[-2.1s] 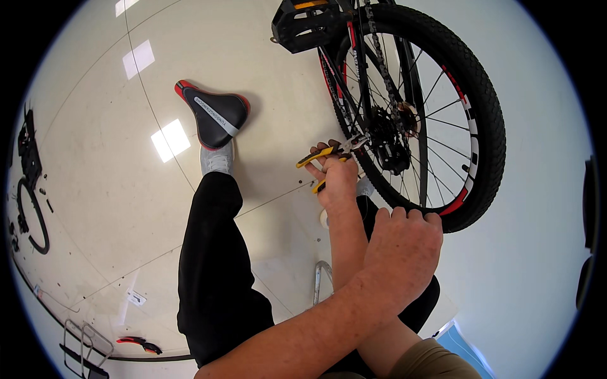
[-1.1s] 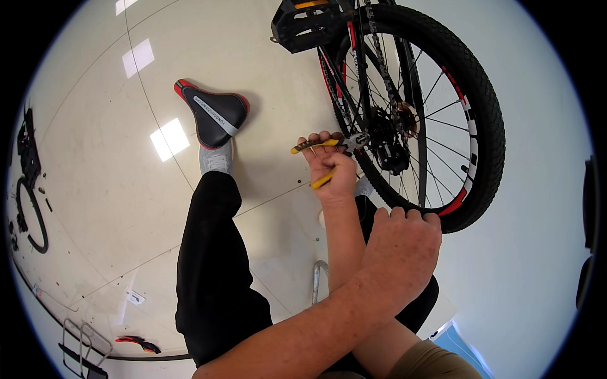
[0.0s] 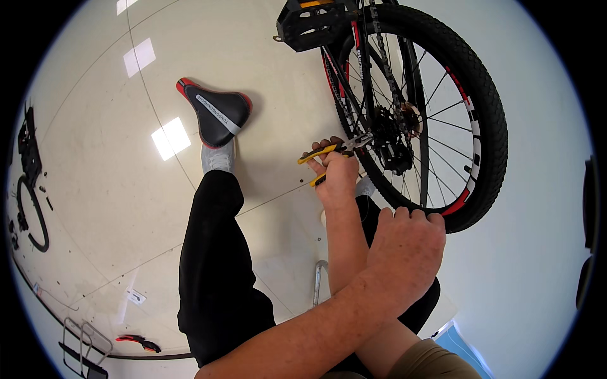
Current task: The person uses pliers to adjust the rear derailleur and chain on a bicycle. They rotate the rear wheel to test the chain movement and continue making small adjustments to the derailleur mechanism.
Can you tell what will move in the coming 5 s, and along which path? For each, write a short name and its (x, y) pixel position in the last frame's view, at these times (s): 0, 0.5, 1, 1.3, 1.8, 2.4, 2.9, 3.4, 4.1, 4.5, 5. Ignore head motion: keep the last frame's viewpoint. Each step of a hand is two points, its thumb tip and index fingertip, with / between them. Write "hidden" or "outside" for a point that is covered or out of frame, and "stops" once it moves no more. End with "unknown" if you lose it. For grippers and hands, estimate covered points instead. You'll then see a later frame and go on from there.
yellow-handled pliers: (339, 151) (339, 148) (341, 161) (361, 166) (364, 165) (372, 175) (365, 165) (365, 166) (374, 164) (377, 165) (336, 200)
left hand: (422, 244)/(421, 236) (421, 244)/(422, 235) (419, 244)/(419, 235) (423, 241)/(423, 229) (422, 243)/(422, 233) (421, 239)/(417, 221) (425, 234)/(418, 223) (427, 235)/(422, 225) (427, 236)/(420, 224) (428, 235)/(422, 221) (415, 224)/(412, 206)
right hand: (324, 157)/(331, 139) (326, 155)/(331, 136) (331, 172)/(329, 150) (362, 176)/(355, 165) (373, 173)/(368, 163) (373, 195)/(376, 179) (357, 179)/(355, 167) (359, 179)/(355, 164) (373, 188)/(365, 177) (378, 191)/(374, 182) (357, 211)/(347, 194)

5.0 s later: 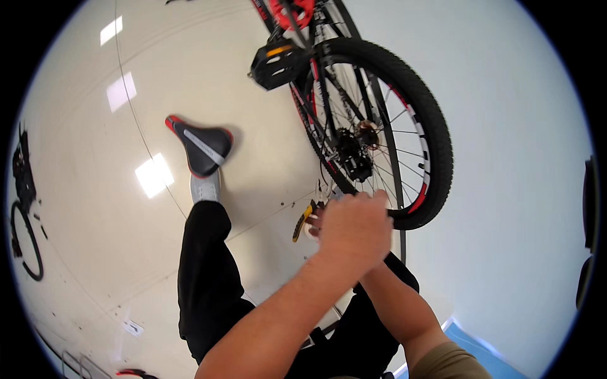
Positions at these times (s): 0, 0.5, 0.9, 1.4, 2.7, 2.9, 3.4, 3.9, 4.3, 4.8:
yellow-handled pliers: (309, 212) (285, 221) (295, 213) (293, 203) (305, 199) (308, 200) (302, 199) (305, 181) (309, 184) (311, 178)
left hand: (378, 219)/(373, 204) (340, 158)/(319, 144) (338, 165)/(315, 153) (335, 168)/(324, 165) (338, 176)/(306, 144) (342, 161)/(306, 131) (323, 126)/(292, 116) (305, 99)/(291, 97) (314, 90)/(307, 93) (318, 92)/(312, 95)
right hand: (329, 220)/(319, 206) (289, 243)/(280, 225) (288, 231)/(286, 221) (284, 221)/(278, 215) (297, 206)/(288, 202) (300, 204)/(290, 207) (297, 206)/(291, 208) (297, 187)/(294, 185) (300, 185)/(297, 185) (302, 181)/(300, 178)

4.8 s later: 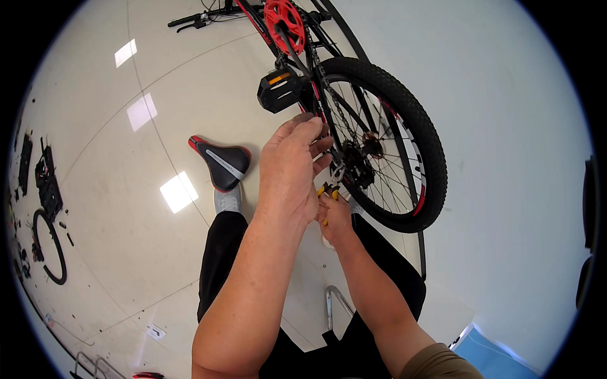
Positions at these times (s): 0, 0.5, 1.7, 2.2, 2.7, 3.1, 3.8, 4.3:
yellow-handled pliers: (330, 190) (312, 233) (316, 222) (303, 224) (294, 222) (300, 225) (310, 224) hidden
bicycle chain: (331, 106) (331, 106) (343, 139) (330, 138) (324, 139) (321, 140) (344, 142) (365, 150)
left hand: (316, 118)/(316, 119) (313, 127)/(312, 125) (373, 148)/(376, 142) (354, 130)/(358, 133) (344, 138)/(346, 139) (338, 139)/(342, 138) (366, 144)/(366, 151) (383, 174)/(379, 182)
right hand: (322, 193)/(320, 190) (306, 240)/(302, 238) (317, 244)/(303, 237) (299, 239)/(292, 236) (289, 236)/(284, 234) (295, 241)/(291, 238) (304, 238)/(300, 236) (304, 238)/(300, 237)

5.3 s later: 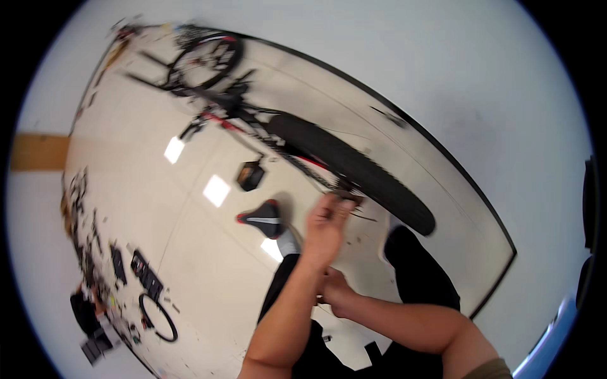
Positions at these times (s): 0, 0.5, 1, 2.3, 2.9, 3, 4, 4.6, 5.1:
bicycle chain: (318, 182) (300, 194) (301, 192) (301, 190) (306, 191) (307, 192) (308, 188) (305, 186) (311, 191)
left hand: (348, 202)/(350, 203) (300, 193)/(306, 190) (301, 192)/(306, 189) (307, 194)/(309, 192) stops
right hand: (310, 280)/(308, 278) (308, 285)/(302, 281) stops

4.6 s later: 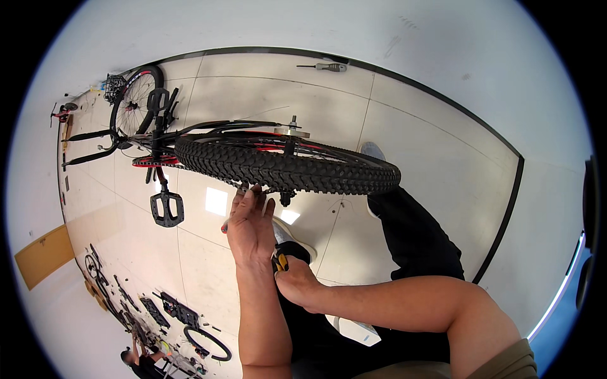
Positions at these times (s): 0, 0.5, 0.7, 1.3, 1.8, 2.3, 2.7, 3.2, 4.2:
yellow-handled pliers: (281, 261) (281, 261) (281, 262) (288, 260) (290, 256) (289, 256) (293, 257) stops
bicycle chain: (239, 187) (251, 186) (253, 187) (239, 181) (235, 177) (236, 177) (237, 176) (235, 175) (229, 177)
left hand: (247, 193)/(246, 187) (248, 191)/(254, 186) (254, 189)/(259, 184) (256, 187)/(262, 183) (266, 180)/(272, 179) (273, 183)/(273, 180) (274, 183)/(274, 178) (269, 181)/(274, 180) (252, 179)/(267, 178)

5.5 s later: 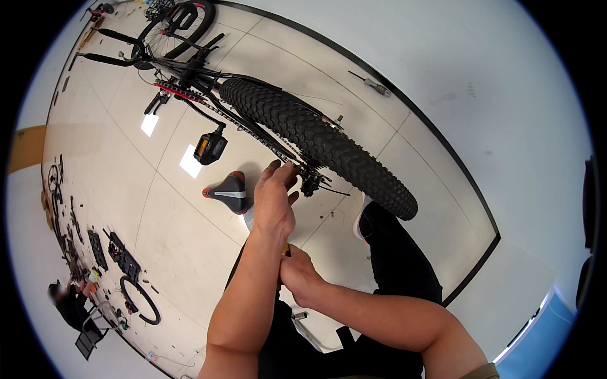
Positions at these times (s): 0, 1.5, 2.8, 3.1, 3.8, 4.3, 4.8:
bicycle chain: (260, 143) (260, 139) (260, 149) (254, 153) (261, 158) (265, 149) (265, 149)
left hand: (286, 163)/(284, 162) (287, 160)/(290, 161) (276, 164)/(275, 159) (268, 164)/(270, 159) (282, 168)/(277, 164) (292, 175)/(292, 164) (292, 174)/(289, 168)

